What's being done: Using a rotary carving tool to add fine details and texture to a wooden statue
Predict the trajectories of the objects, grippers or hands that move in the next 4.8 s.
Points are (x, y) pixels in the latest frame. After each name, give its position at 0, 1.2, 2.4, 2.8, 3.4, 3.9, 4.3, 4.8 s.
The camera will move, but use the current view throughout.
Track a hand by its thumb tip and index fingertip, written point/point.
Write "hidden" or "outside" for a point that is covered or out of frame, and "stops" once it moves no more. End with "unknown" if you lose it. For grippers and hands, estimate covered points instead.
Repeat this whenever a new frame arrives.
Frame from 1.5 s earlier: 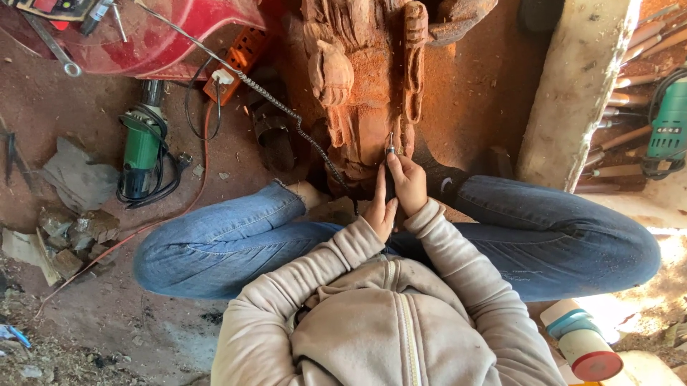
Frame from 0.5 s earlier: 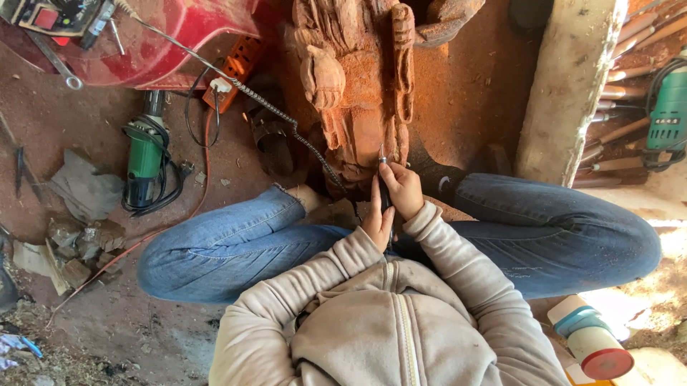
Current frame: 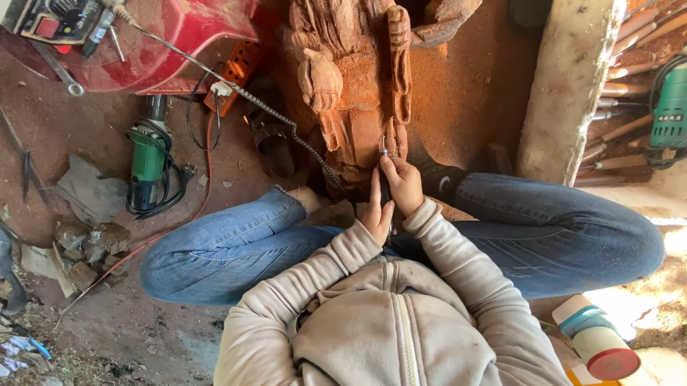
black rotary carving tool: (384, 187) (380, 178) (393, 264) (431, 226) (418, 238) (419, 238) (425, 246) (423, 245)
left hand: (392, 203)/(376, 171) (390, 186)/(374, 155) (378, 257)/(423, 238) (491, 254)/(486, 257) (471, 253)/(461, 250) (462, 249)/(454, 247) (461, 255)/(451, 253) (459, 254)/(451, 253)
right hand: (382, 156)/(383, 176) (384, 149)/(381, 159) (421, 229)/(396, 224) (438, 176)/(413, 177) (424, 192)/(401, 196) (427, 192)/(404, 196) (436, 197)/(412, 202) (433, 197)/(412, 204)

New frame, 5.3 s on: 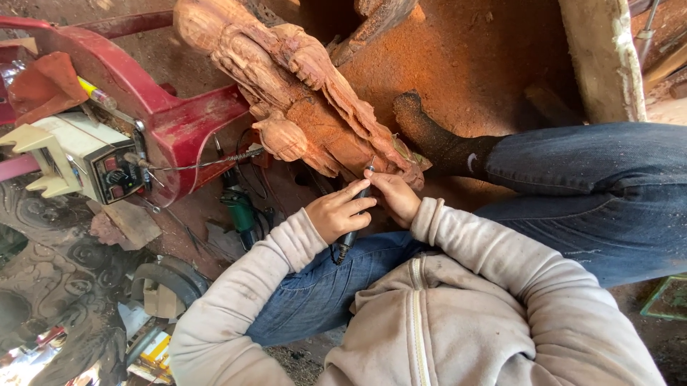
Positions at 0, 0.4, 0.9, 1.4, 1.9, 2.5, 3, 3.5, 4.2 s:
black rotary carving tool: (354, 212) (365, 210) (395, 194) (405, 178) (406, 180) (395, 181) (396, 182) (357, 193) (333, 192)
left hand: (371, 215)/(367, 215) (378, 216)/(373, 217) (407, 201)/(403, 205) (408, 189)/(401, 197) (408, 192)/(401, 200) (405, 188)/(399, 197) (402, 190)/(396, 200) (365, 201)/(361, 206) (352, 197)/(341, 204)
right hand: (367, 171)/(358, 183) (373, 170)/(369, 183) (391, 153)/(393, 171) (411, 136)/(414, 154) (409, 139)/(412, 156) (391, 140)/(389, 159) (398, 142)/(395, 160) (381, 153)/(373, 164) (363, 160)/(352, 173)

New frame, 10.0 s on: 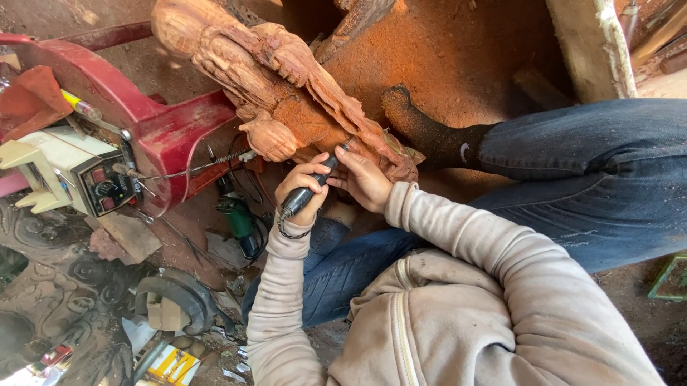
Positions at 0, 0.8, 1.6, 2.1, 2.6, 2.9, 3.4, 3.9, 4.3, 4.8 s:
black rotary carving tool: (312, 182) (315, 185) (318, 187) (368, 218) (385, 194) (382, 184) (384, 185) (386, 184) (390, 189) (393, 187)
left hand: (329, 184)/(319, 193) (330, 188)/(321, 196) (334, 189)/(325, 198) (377, 224)/(379, 229) (387, 200)/(390, 204) (381, 187)/(383, 197) (380, 186)/(383, 196) (379, 184)/(383, 193) (379, 187)/(387, 197) (380, 187)/(387, 198)
right hand: (337, 148)/(326, 159) (338, 151)/(327, 161) (342, 151)/(332, 163) (368, 175)/(368, 188) (382, 155)/(391, 175) (384, 147)/(392, 168) (385, 146)/(394, 167) (386, 145)/(395, 165) (391, 148)/(399, 168) (396, 147)/(404, 166)

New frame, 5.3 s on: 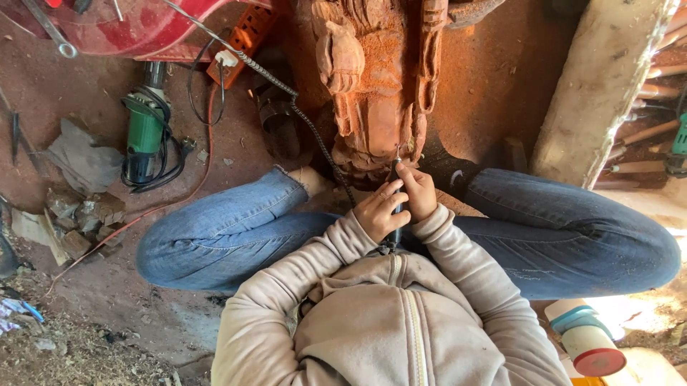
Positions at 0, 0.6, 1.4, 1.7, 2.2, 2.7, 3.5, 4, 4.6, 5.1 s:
black rotary carving tool: (395, 202) (393, 204) (388, 196) (394, 197) (404, 194) (405, 195) (407, 197) (407, 196) (407, 197) (418, 177)
left hand: (412, 205)/(405, 212) (412, 210)/(403, 218) (401, 202)/(399, 208) (408, 201)/(401, 209) (409, 185)/(413, 204) (417, 190)/(414, 206) (422, 196)/(416, 208) (422, 195)/(415, 209) (422, 197)/(415, 210) (440, 236)/(445, 232)
right hand: (400, 166)/(395, 183) (395, 168)/(393, 188) (403, 158)/(400, 179) (401, 159)/(399, 180) (411, 155)/(409, 176) (411, 158)/(409, 177) (410, 159)/(408, 178) (412, 158)/(411, 177) (412, 159)/(409, 176) (414, 154)/(414, 165)

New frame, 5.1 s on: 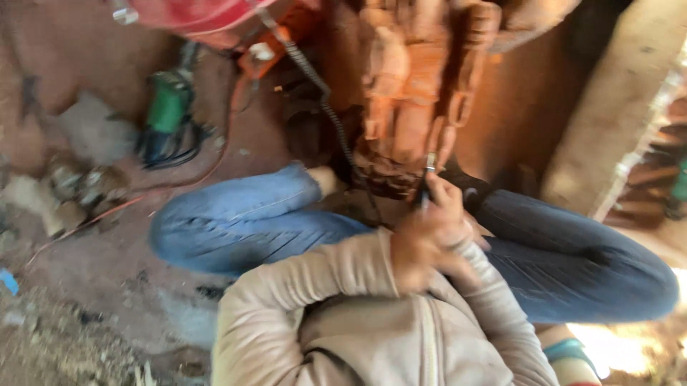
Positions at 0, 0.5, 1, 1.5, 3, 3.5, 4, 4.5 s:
black rotary carving tool: (424, 194) (439, 201) (412, 191) (406, 177) (403, 191) (407, 180) (404, 184) (404, 187)
left hand: (449, 249)/(455, 247) (441, 210)/(443, 187) (430, 198)/(446, 177) (403, 192)/(397, 164) (400, 202)/(399, 175) (404, 192)/(401, 164) (402, 197)/(399, 168) (401, 198)/(399, 170)
right hand: (424, 171)/(422, 182) (446, 162)/(436, 179) (423, 155)/(414, 174) (408, 152)/(415, 174) (405, 166)/(416, 189) (413, 153)/(418, 180) (412, 158)/(416, 182) (408, 162)/(416, 185)

